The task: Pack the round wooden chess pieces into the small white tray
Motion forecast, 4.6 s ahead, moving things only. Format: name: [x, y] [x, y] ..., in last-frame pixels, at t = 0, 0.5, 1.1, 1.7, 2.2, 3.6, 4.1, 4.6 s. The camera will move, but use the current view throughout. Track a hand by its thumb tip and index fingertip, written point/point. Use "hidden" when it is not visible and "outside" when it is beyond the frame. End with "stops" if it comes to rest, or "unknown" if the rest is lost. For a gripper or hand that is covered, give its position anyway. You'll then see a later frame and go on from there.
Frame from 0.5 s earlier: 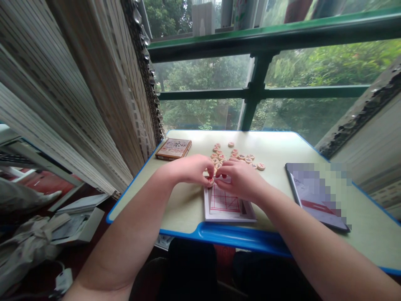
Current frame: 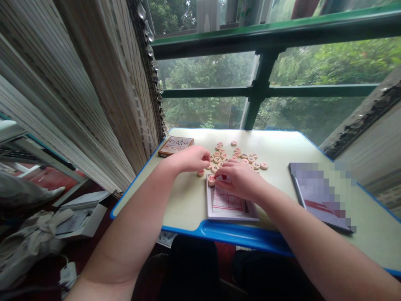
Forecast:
round wooden chess piece with red character: hidden hidden hidden hidden [205, 165] [219, 160] [218, 188] [219, 192]
left hand: [207, 165]/[208, 167] [202, 164]/[204, 167] [203, 165]/[201, 166] [206, 166]/[203, 167] [198, 177]/[203, 171] [218, 161]/[212, 165] [211, 170]/[206, 172] [208, 170]/[208, 171]
right hand: [216, 180]/[216, 179] [217, 181]/[216, 180] [212, 181]/[216, 179] [214, 180]/[215, 178] [226, 176]/[221, 173] [225, 169]/[222, 166] [220, 189]/[218, 188] [224, 191]/[214, 182]

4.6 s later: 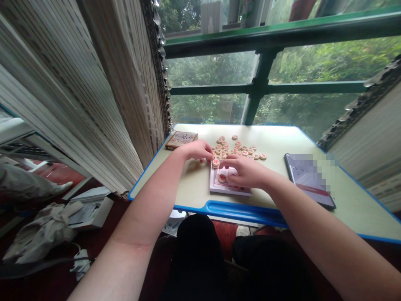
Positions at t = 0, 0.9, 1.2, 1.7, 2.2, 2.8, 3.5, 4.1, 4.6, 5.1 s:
round wooden chess piece with red character: [222, 178] [213, 174] [211, 174] stops
right hand: [226, 176]/[217, 169] [213, 176]/[216, 177] [215, 177]/[213, 176] [216, 175]/[217, 175] [216, 166]/[216, 164] [217, 163]/[215, 163] [212, 175]/[210, 175] [212, 173]/[211, 174] [210, 172]/[211, 171] [210, 171]/[211, 171]

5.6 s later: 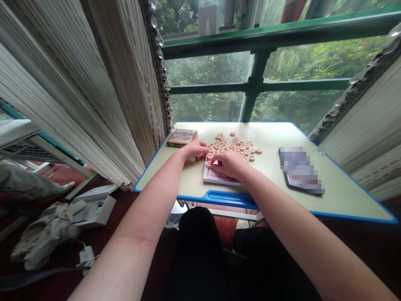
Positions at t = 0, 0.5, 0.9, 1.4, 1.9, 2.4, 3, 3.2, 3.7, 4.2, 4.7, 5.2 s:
left hand: [207, 153]/[207, 153] [207, 153]/[207, 154] [207, 152]/[207, 154] [207, 153]/[207, 154] [210, 147]/[209, 151] [217, 146]/[216, 150] [215, 145]/[213, 150] [215, 145]/[212, 151] [213, 137]/[212, 149] [213, 136]/[212, 151] [208, 132]/[210, 145] [208, 145]/[211, 144]
right hand: [211, 165]/[212, 164] [211, 164]/[210, 161] [211, 165]/[212, 165] [211, 164]/[211, 161] [226, 142]/[225, 144] [230, 146]/[226, 147] [238, 146]/[233, 143] [238, 147]/[234, 144] [240, 148]/[235, 147] [239, 147]/[233, 147] [236, 147]/[230, 146] [251, 145]/[248, 137]

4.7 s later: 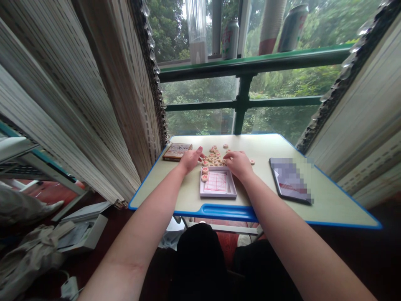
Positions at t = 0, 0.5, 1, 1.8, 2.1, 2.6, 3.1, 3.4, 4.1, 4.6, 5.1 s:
left hand: [201, 146]/[204, 158] [203, 158]/[205, 157] [206, 161]/[207, 161] [205, 161]/[206, 160] [206, 160]/[206, 160] [205, 159]/[206, 159] [206, 161]/[206, 160] [204, 160]/[205, 155] [207, 154]/[205, 148] [206, 157]/[206, 151] [205, 160]/[208, 153]
right hand: [229, 159]/[223, 158] [243, 156]/[239, 149] [244, 158]/[239, 151] [236, 155]/[229, 154] [234, 156]/[228, 153] [232, 154]/[227, 153] [229, 154]/[227, 154] [228, 154]/[226, 155] [221, 146]/[222, 144] [215, 154]/[215, 154] [220, 158]/[218, 160]

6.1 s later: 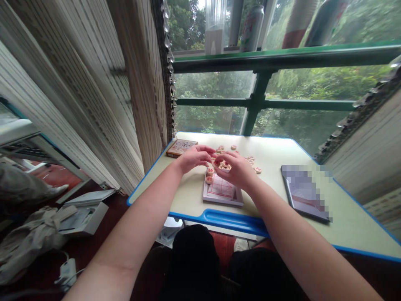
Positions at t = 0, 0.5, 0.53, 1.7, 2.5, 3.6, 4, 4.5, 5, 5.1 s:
round wooden chess piece with red character: [213, 165] [210, 180] [210, 180] [209, 180] [208, 179] stops
left hand: [211, 158]/[215, 152] [204, 157]/[211, 153] [205, 157]/[211, 153] [207, 159]/[212, 157] [207, 159]/[212, 159] [206, 161]/[212, 159] [206, 161]/[213, 159] [207, 161]/[213, 159] [209, 162]/[214, 162] [209, 163]/[215, 163]
right hand: [216, 166]/[215, 163] [210, 182]/[209, 181] [210, 182]/[209, 181] [211, 183]/[209, 182] [211, 181]/[209, 179] [210, 180]/[210, 179] [211, 182]/[210, 179] [210, 181]/[209, 178] [240, 157]/[235, 156] [240, 159]/[236, 158]

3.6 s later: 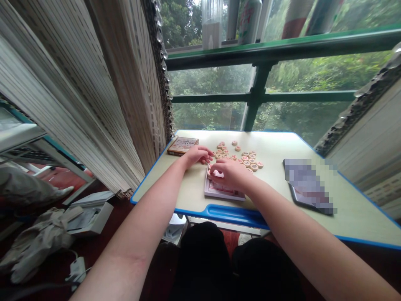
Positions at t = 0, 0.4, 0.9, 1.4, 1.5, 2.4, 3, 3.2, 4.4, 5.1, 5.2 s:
round wooden chess piece with red character: hidden hidden hidden [238, 150] [238, 151] [222, 179] [218, 184] [215, 184] [209, 181] stops
right hand: [211, 176]/[212, 176] [212, 178]/[211, 175] [212, 178]/[210, 175] [241, 153]/[236, 152] [241, 155]/[237, 154] [220, 180]/[219, 179] [221, 186]/[221, 184] [218, 185]/[219, 183] [211, 183]/[213, 183] stops

